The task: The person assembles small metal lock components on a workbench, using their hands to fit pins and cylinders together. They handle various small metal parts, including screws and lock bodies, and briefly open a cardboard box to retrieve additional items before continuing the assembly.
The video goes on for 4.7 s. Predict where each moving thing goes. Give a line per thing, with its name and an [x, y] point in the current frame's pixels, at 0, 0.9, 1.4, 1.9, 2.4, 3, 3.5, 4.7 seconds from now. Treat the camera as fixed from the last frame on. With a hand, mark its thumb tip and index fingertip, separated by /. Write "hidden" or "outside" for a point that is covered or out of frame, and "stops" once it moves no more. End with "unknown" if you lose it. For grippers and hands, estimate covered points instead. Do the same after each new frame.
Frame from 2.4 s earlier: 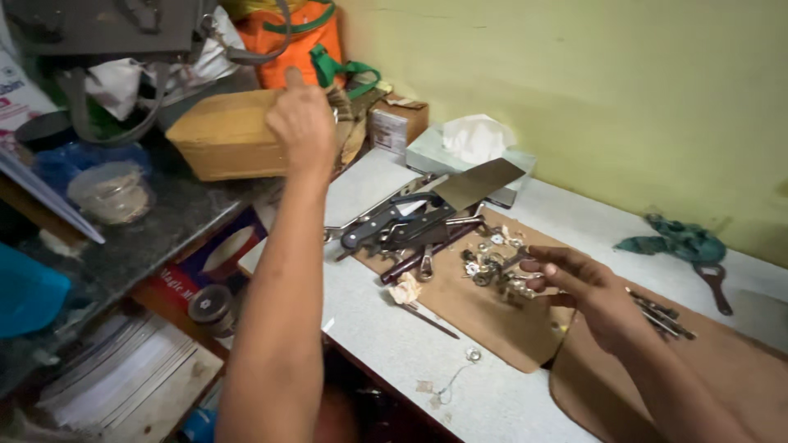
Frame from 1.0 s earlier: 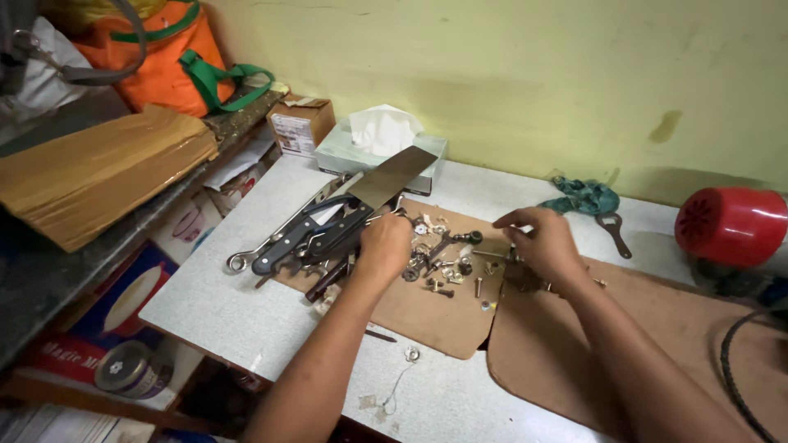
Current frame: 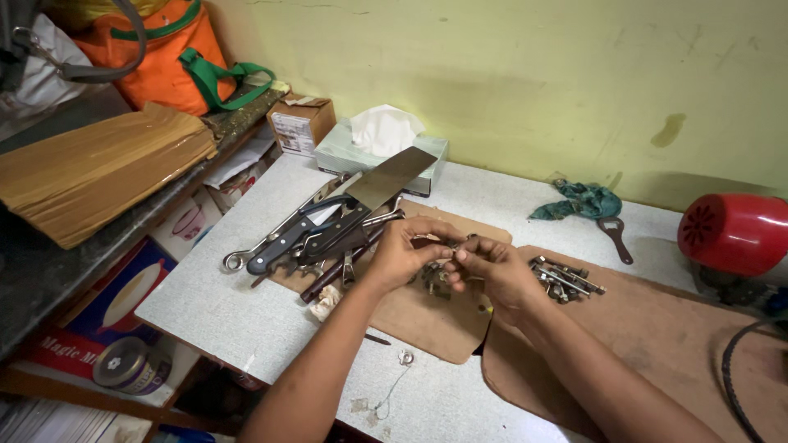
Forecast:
short dark bolt: [454, 251] [478, 245] [481, 260] hidden hidden hidden hidden hidden
small metal bolt: hidden hidden hidden hidden hidden hidden [478, 271] [464, 260]
left hand: [448, 253]/[457, 235] [442, 271]/[437, 257] [422, 229]/[425, 240] [433, 288]/[439, 278] [428, 268]/[426, 263] [430, 281]/[431, 282] [425, 272]/[431, 274] [460, 255]/[455, 245]
right hand: [460, 251]/[452, 256] [487, 245]/[483, 239] [494, 263]/[489, 255] [453, 300]/[448, 286] [471, 269]/[472, 268] [541, 305]/[518, 295] [486, 283]/[480, 271] [473, 254]/[466, 265]

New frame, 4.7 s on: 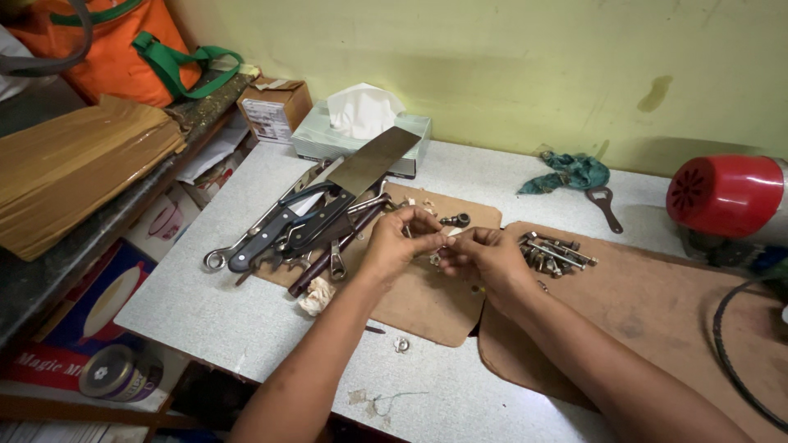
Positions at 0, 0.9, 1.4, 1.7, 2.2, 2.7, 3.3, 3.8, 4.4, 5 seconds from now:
small metal bolt: [449, 242] [449, 237] [447, 239] [490, 213] [484, 219] [489, 217] [480, 222] [478, 223] [482, 222] [462, 230]
left hand: [445, 238]/[439, 228] [447, 238]/[441, 225] [413, 238]/[413, 235] [414, 248]/[423, 242] [407, 242]/[423, 227] [394, 270]/[401, 256] [380, 244]/[385, 237] [378, 246]/[390, 243] [369, 226]/[389, 217] [387, 223]/[390, 225]
right hand: [458, 236]/[451, 247] [454, 238]/[447, 230] [449, 243]/[450, 238] [489, 209]/[495, 206] [493, 218]/[488, 214] [496, 218]/[494, 215] [490, 226]/[478, 213] [487, 228]/[477, 218] [489, 226]/[480, 218] [470, 237]/[464, 221]

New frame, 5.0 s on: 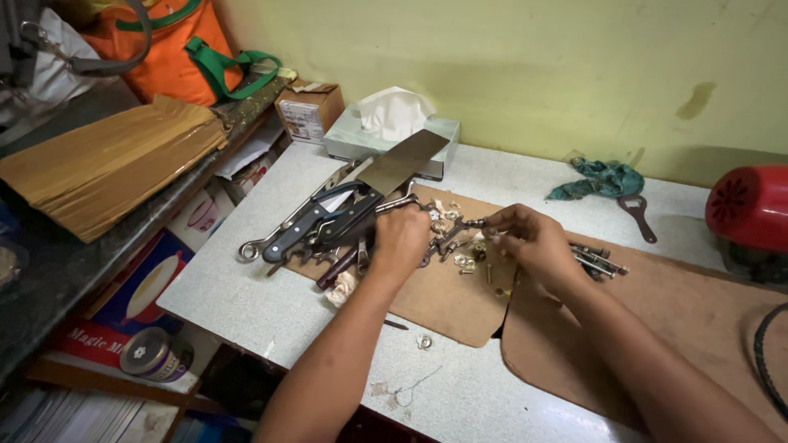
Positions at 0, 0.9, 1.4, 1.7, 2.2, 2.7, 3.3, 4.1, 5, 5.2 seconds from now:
small metal bolt: [490, 233] [480, 241] [476, 242] [476, 238] [473, 240] [478, 238] [478, 238] [479, 241] [470, 252] [466, 252]
left hand: [416, 223]/[418, 225] [420, 224]/[415, 218] [466, 239]/[460, 234] [464, 232]/[467, 228] [459, 231]/[459, 230] [380, 213]/[377, 207] [376, 228]/[376, 232] [390, 242]/[393, 242] [402, 249]/[399, 243] [441, 232]/[437, 226]
right hand: [498, 239]/[492, 224] [484, 249]/[481, 238] [482, 246]/[480, 239] [483, 245]/[480, 222] [482, 245]/[479, 234] [484, 241]/[483, 229] [482, 242]/[481, 229] [482, 245]/[479, 234] [472, 256]/[470, 246] [471, 257]/[469, 247]

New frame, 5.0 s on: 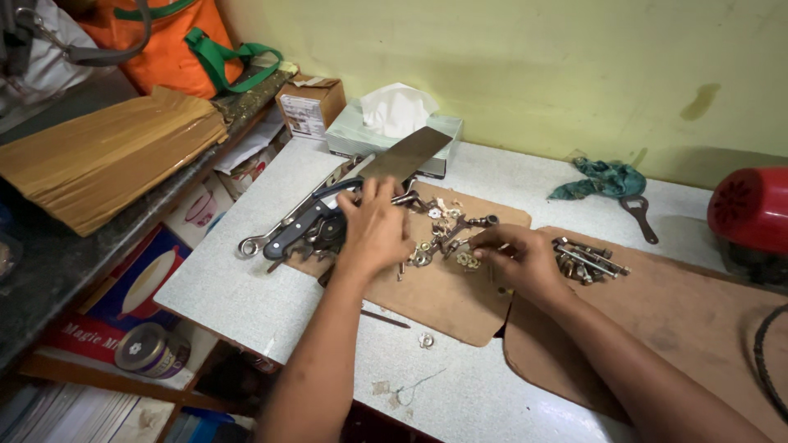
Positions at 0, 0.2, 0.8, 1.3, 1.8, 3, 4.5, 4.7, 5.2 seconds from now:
small metal bolt: [474, 249] [470, 249] [475, 242] [476, 244] [510, 214] [517, 216] [493, 226] [485, 230] [476, 242]
left hand: [405, 245]/[402, 239] [445, 228]/[441, 222] [464, 236]/[475, 229] [468, 247]/[466, 233] [473, 241]/[480, 231] [434, 252]/[466, 237] [402, 199]/[407, 201] [413, 216]/[419, 221] [429, 228]/[432, 223]
right hand: [477, 253]/[474, 242] [475, 254]/[473, 244] [480, 248]/[481, 241] [481, 248]/[480, 228] [516, 219]/[511, 208] [520, 218]/[517, 208] [505, 233]/[496, 221] [497, 236]/[489, 226] [486, 248]/[478, 237]

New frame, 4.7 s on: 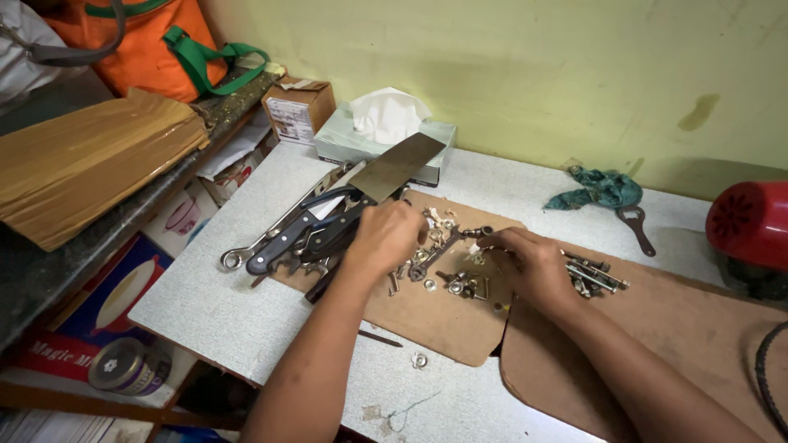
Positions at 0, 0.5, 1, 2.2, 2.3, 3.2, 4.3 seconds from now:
small silver nut: hidden hidden [468, 250] [469, 253] [470, 253] [468, 247] [461, 235]
left hand: [406, 230]/[412, 235] [423, 243]/[426, 237] [463, 246]/[467, 240] [461, 244]/[468, 239] [464, 244]/[467, 241] [469, 235]/[472, 232] [456, 237]/[460, 231]
right hand: [493, 252]/[485, 242] [482, 265]/[474, 253] [484, 260]/[481, 249] [486, 257]/[479, 242] [484, 256]/[479, 240] [483, 246]/[472, 239] [479, 254]/[479, 246]

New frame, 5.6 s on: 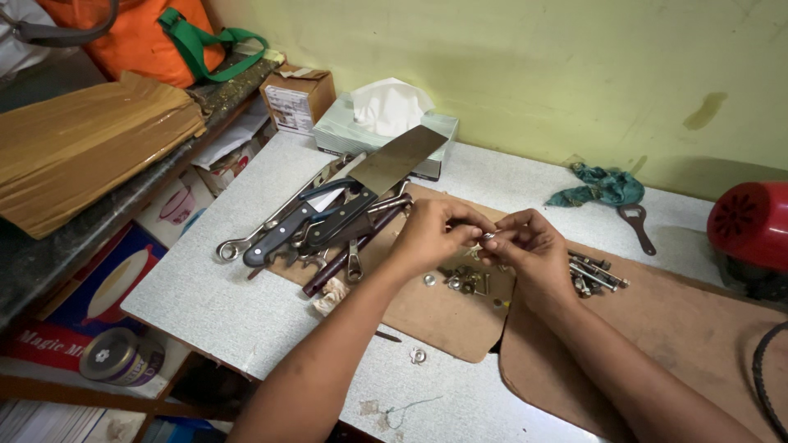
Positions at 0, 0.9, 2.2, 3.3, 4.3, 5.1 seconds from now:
small silver nut: [483, 235] [480, 229] [482, 237] [481, 240] [455, 219] [471, 228]
long silver bolt: hidden hidden hidden hidden [499, 249] [487, 232]
left hand: [477, 234]/[489, 227] [474, 220]/[473, 221] [482, 238]/[487, 232] [482, 235]/[477, 232] [452, 221]/[465, 213] [466, 225]/[480, 217]
right hand: [493, 240]/[499, 225] [492, 241]/[494, 228] [497, 246]/[494, 231] [497, 237]/[495, 233] [521, 257]/[514, 242] [496, 243]/[503, 236]

